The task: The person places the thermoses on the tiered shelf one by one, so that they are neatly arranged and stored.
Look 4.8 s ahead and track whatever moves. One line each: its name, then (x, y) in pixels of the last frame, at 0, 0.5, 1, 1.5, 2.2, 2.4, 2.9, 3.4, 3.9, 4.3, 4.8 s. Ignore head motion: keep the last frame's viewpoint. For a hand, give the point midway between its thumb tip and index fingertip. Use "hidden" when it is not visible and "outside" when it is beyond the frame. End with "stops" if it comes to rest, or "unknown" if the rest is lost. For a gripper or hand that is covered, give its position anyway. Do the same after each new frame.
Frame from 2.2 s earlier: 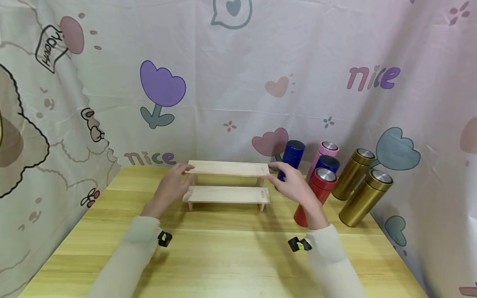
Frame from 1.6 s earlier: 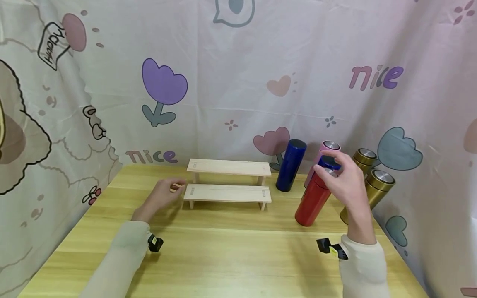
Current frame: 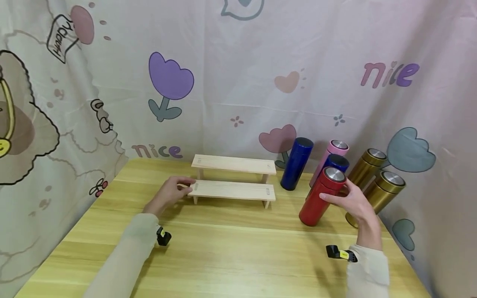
red thermos: (321, 197) (322, 197) (317, 197) (309, 188) (287, 166) (279, 161) (254, 143) (235, 138) (223, 135) (220, 134) (218, 134)
right hand: (326, 186) (325, 185) (321, 182) (311, 173) (286, 150) (279, 143) (251, 125) (228, 121) (217, 117) (214, 116) (212, 117)

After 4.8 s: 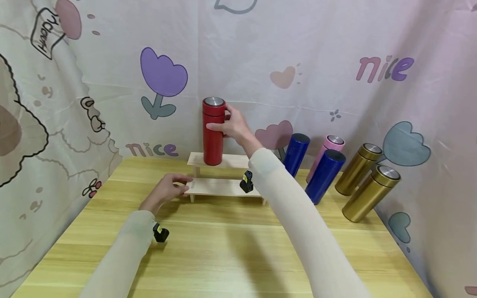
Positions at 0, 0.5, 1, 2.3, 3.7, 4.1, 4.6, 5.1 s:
right hand: (207, 114) (205, 116) (206, 117) (216, 120) (274, 152) (298, 150) (329, 151) (341, 158)

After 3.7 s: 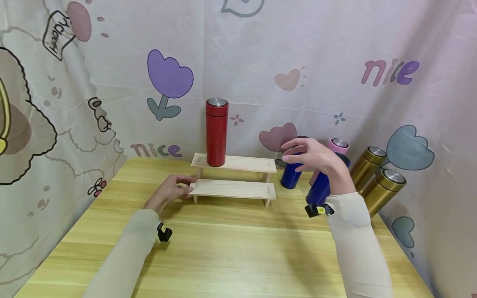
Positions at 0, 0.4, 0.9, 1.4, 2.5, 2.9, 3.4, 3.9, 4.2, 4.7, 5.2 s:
blue thermos: (326, 182) (326, 182) (326, 182) (326, 182) (327, 180) (327, 180) (325, 179) (322, 170) (318, 166) (305, 159) (288, 151)
right hand: (278, 154) (302, 152) (333, 153) (346, 161) (326, 183) (325, 182) (324, 181) (318, 172) (313, 168) (302, 160) (284, 153)

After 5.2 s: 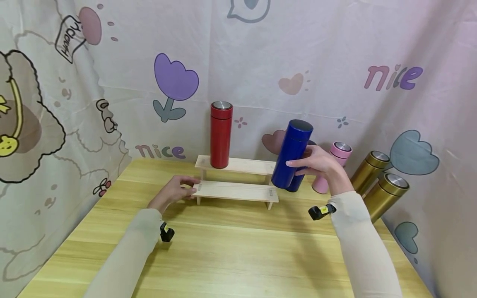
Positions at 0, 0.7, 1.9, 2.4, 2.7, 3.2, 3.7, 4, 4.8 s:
blue thermos: (291, 154) (277, 147) (260, 139) (252, 139) stops
right hand: (287, 156) (272, 148) (255, 139) (246, 138) (244, 138) (244, 137) (244, 137) (244, 137) (261, 148)

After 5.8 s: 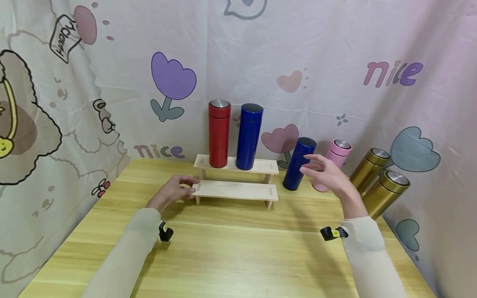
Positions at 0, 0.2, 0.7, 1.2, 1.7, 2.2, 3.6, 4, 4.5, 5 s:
gold thermos: (381, 198) (381, 198) (381, 198) (381, 198) (381, 198) (381, 198) (379, 201) (379, 201) (374, 200) (361, 195)
right hand: (299, 163) (312, 166) (353, 179) (379, 198) (397, 205) (391, 204) (381, 200) (381, 201) (376, 199) (362, 193)

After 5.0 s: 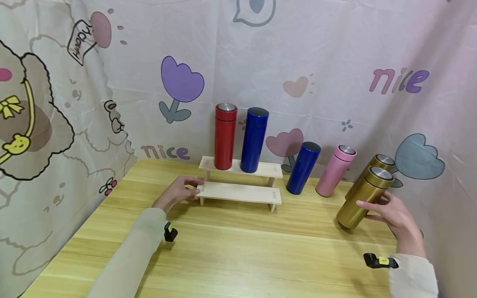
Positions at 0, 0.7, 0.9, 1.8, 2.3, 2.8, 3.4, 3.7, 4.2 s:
gold thermos: (364, 199) (347, 188) (342, 183) (324, 168) (315, 163) (308, 157) (299, 148) (293, 144) (285, 142)
right hand: (366, 198) (347, 187) (341, 183) (322, 166) (315, 159) (307, 152) (298, 143) (291, 139) (282, 137)

